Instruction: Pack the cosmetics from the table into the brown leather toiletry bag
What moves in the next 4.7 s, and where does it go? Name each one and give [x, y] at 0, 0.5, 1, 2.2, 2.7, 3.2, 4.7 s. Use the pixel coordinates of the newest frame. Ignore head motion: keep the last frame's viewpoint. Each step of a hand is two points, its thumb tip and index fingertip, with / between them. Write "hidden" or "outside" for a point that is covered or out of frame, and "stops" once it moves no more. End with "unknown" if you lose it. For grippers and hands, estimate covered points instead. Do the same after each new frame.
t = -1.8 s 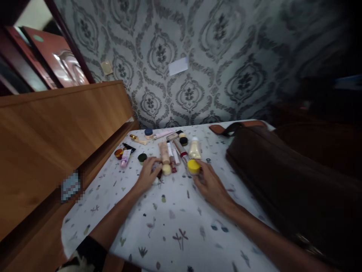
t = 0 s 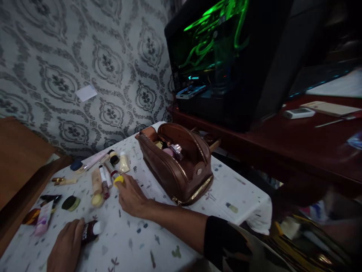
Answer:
dark red bottle with white cap: [89, 231] [94, 220] [99, 213] stops
beige jar with blue lid: [77, 165] [77, 165] [77, 165] [77, 165] [79, 166] [83, 187] [72, 235]
left hand: [81, 224]/[84, 224] [84, 209]/[90, 215] [85, 202]/[90, 205] [58, 183]/[54, 179] [83, 164]/[78, 161] [86, 176]/[85, 173] [77, 241]/[71, 221]
right hand: [121, 196]/[115, 187] [123, 191]/[116, 180] [121, 191]/[117, 179] [122, 190]/[118, 179] [124, 189]/[118, 178] [122, 190]/[117, 179] [119, 194]/[113, 182]

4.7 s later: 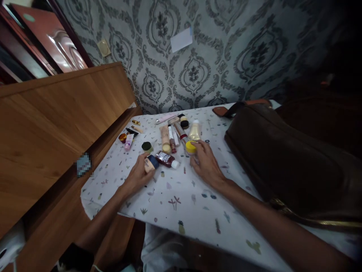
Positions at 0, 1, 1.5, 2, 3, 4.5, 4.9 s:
beige jar with blue lid: [150, 163] [206, 166] [216, 148] [299, 115] outside hidden [333, 162]
brown leather toiletry bag: [294, 162] [294, 162] [294, 162] [294, 162] [294, 162] [294, 173] [290, 172]
left hand: [154, 170]/[151, 154] [205, 154]/[198, 148] [204, 113]/[197, 122] [263, 120]/[254, 102] [353, 113]/[337, 102] [304, 157]/[314, 155] [300, 157]/[313, 153]
right hand: [192, 156]/[188, 143] [200, 142]/[181, 149] [189, 157]/[190, 135] [284, 115]/[269, 110] outside [317, 152]/[295, 151] [330, 148]/[318, 144]

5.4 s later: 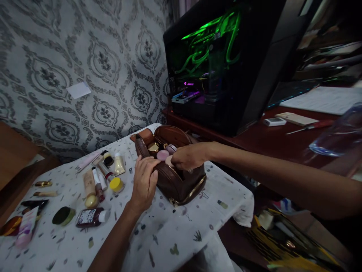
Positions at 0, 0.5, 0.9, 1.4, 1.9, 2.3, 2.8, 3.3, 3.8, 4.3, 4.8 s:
brown leather toiletry bag: [174, 170] [172, 170] [170, 167] [169, 166] [166, 167] [168, 165] [169, 163] [170, 161] [172, 161] [175, 165] [171, 164]
left hand: [156, 170]/[162, 164] [155, 170]/[161, 163] [156, 170]/[161, 163] [156, 170]/[162, 162] [157, 176]/[157, 157] [158, 171]/[165, 161] [144, 155]/[149, 148] [148, 154]/[150, 156] [158, 164]/[164, 159] [164, 166]/[168, 158] [151, 188]/[151, 169]
right hand: [178, 166]/[182, 172] [176, 161]/[181, 167] [190, 187]/[189, 188] [176, 186]/[182, 183] [174, 180]/[170, 167] [170, 183]/[169, 173] [169, 177]/[162, 169] [170, 176]/[166, 170] [171, 179]/[166, 169] [199, 183]/[193, 183] [175, 222]/[162, 221]

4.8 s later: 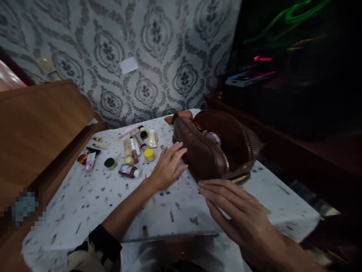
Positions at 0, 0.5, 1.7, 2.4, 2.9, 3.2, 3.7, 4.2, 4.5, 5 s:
dark red bottle with white cap: [130, 172] [131, 172] [143, 178] [144, 174] [135, 176] stops
small jar with yellow lid: [149, 155] [149, 155] [149, 155] [149, 155] [149, 155] [154, 158] [155, 162] [156, 163] [156, 164] [160, 166]
left hand: [186, 165]/[188, 149] [124, 161]/[124, 154] [141, 173]/[143, 175] [142, 168]/[144, 172] [142, 160]/[144, 154] [143, 159]/[147, 145] [144, 163]/[152, 155] [145, 165]/[154, 158] [145, 166]/[154, 157] [149, 167]/[156, 164]
right hand: [209, 199]/[197, 192] [153, 169]/[150, 168] [143, 186]/[142, 173] [145, 177]/[145, 172] [156, 162]/[154, 156] [156, 162]/[156, 153] [156, 167]/[154, 154] [160, 158]/[156, 153] [152, 169]/[150, 158] [154, 168]/[153, 163]

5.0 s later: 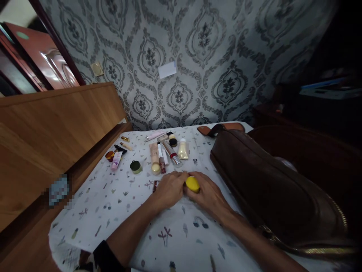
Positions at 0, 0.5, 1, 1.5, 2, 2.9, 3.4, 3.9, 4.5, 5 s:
small jar with yellow lid: [192, 184] [194, 180] [190, 181] [190, 179] [248, 181] outside [345, 208] hidden hidden [325, 203]
brown leather toiletry bag: [286, 189] [286, 189] [286, 189] [286, 189] [286, 189] [303, 202] [290, 192] [291, 189] [293, 190] [295, 189]
left hand: [181, 183]/[188, 180] [186, 176]/[189, 168] [199, 186]/[190, 170] [183, 172]/[185, 166] [213, 156]/[218, 156] [307, 198]/[315, 188] [309, 202]/[308, 199] [309, 201]/[306, 198] [304, 201]/[303, 198] [305, 202]/[303, 196]
right hand: [186, 186]/[185, 179] [187, 179]/[187, 172] [188, 172]/[192, 186] [186, 183]/[184, 171] [242, 194]/[231, 158] outside/[335, 162] [335, 215]/[310, 201] [309, 219]/[284, 178] [306, 218]/[281, 165] [316, 204]/[292, 174]

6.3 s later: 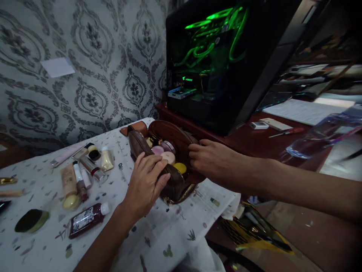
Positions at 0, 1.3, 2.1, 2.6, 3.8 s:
dark red bottle with white cap: [88, 219] [89, 225] [96, 207] [97, 207] [106, 203]
left hand: [168, 172]/[169, 162] [101, 226]/[94, 212] [93, 189]/[102, 192] [89, 190]/[103, 196] [117, 205]/[112, 185]
right hand: [198, 168]/[198, 172] [98, 216]/[96, 209] [107, 200]/[104, 199] [104, 208]/[98, 199] [109, 196]/[106, 192]

